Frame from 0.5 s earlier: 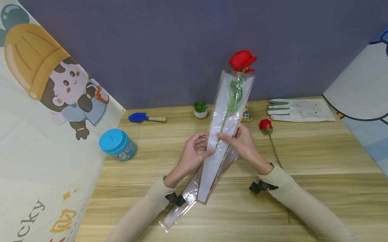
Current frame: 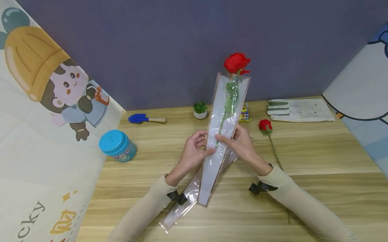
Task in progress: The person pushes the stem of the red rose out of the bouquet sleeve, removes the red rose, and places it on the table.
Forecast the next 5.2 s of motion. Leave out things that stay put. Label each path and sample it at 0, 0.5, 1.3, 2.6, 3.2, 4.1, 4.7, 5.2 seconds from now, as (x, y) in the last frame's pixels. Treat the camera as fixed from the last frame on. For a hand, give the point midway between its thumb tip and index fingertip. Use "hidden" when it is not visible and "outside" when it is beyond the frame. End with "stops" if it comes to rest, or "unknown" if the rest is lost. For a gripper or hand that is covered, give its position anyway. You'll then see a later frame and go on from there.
open red rose with leafy stem: (230, 98) (228, 99) (229, 101) (232, 96) (233, 96) (229, 101) (236, 108) (239, 114)
white and clear bouquet sleeve: (219, 134) (218, 136) (219, 138) (216, 137) (216, 138) (213, 143) (214, 150) (217, 155)
left hand: (215, 142) (214, 143) (215, 145) (212, 142) (213, 143) (213, 144) (215, 151) (218, 156)
right hand: (220, 133) (219, 133) (222, 129) (219, 135) (219, 130) (229, 121) (247, 94) (248, 95)

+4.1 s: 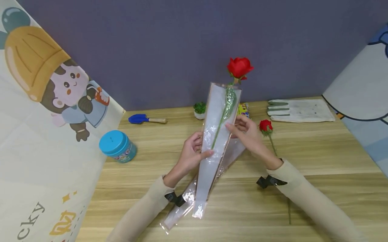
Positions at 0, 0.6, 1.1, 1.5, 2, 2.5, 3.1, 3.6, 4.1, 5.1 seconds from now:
open red rose with leafy stem: (230, 101) (236, 109) (240, 114) (242, 114) (254, 102) (281, 87) (330, 74) (336, 97) (323, 126) (303, 149)
white and clear bouquet sleeve: (213, 144) (215, 150) (218, 155) (218, 156) (213, 158) (206, 158) (195, 156) (181, 157) (175, 164) (176, 163)
left hand: (213, 145) (215, 152) (219, 157) (218, 157) (213, 157) (206, 157) (196, 155) (183, 153) (178, 155) (176, 156)
right hand: (230, 122) (248, 95) (249, 95) (253, 93) (266, 85) (298, 70) (356, 54) (353, 78) (332, 105) (304, 132)

